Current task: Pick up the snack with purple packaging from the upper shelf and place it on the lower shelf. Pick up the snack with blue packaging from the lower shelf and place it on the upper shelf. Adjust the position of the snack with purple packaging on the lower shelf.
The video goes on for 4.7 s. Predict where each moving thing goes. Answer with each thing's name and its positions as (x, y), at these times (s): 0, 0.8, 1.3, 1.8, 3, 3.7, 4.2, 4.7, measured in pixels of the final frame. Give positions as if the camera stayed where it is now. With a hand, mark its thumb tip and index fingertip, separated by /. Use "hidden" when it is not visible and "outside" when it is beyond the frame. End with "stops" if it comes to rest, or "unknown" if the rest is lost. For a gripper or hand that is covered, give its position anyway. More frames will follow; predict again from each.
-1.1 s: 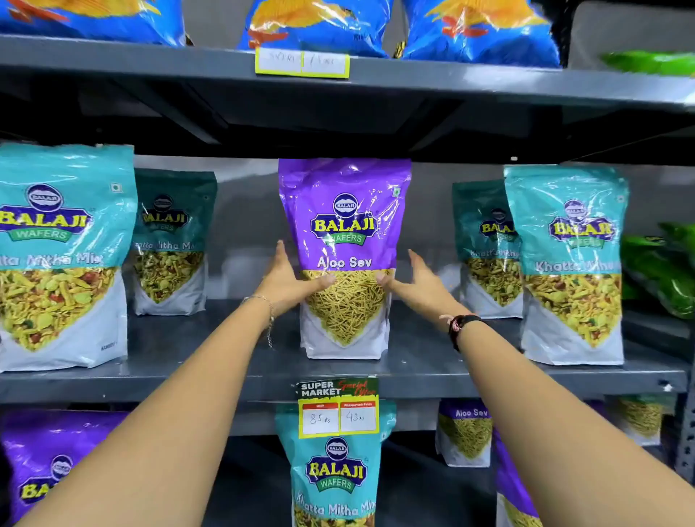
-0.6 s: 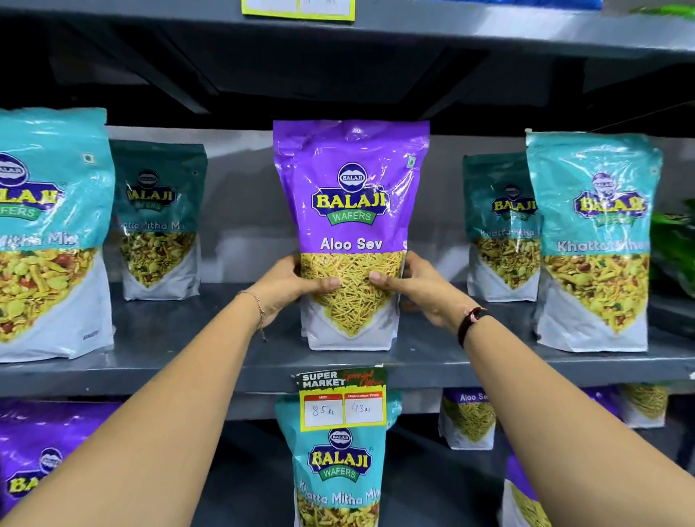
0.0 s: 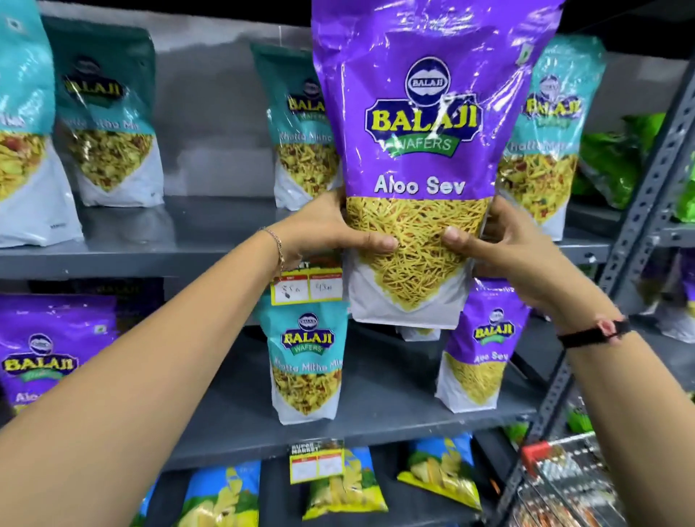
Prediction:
purple Balaji Aloo Sev pouch: (419, 168) (419, 351) (400, 347) stops
teal-blue Balaji Khatta Mitha Mix pouch: (306, 354) (306, 354) (306, 354) (306, 354) (323, 364) (321, 97) (317, 131) (305, 180)
left hand: (396, 252)/(386, 200) (399, 395)/(388, 357) (384, 381)/(368, 352) (316, 386)/(314, 375) (307, 454)/(278, 387) (304, 171)/(269, 151) (290, 185)/(257, 159) (370, 373)/(353, 334)
right hand: (432, 234)/(441, 204) (419, 401)/(436, 381) (396, 380)/(418, 364) (350, 392)/(352, 377) (324, 453)/(340, 396) (330, 175)/(357, 151) (334, 196)/(368, 175) (401, 401)/(425, 379)

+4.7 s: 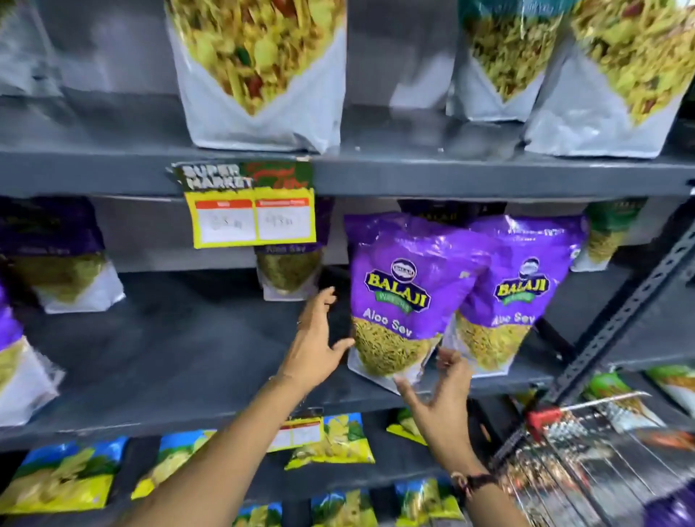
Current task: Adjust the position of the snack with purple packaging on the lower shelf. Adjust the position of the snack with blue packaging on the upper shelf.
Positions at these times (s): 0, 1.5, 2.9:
purple Balaji Aloo Sev pouch: (397, 304) (294, 311) (243, 323)
left hand: (356, 337)/(335, 286) (275, 399)/(266, 350) (57, 63)/outside
right hand: (395, 374)/(428, 348) (304, 390)/(322, 351) (375, 92)/(415, 56)

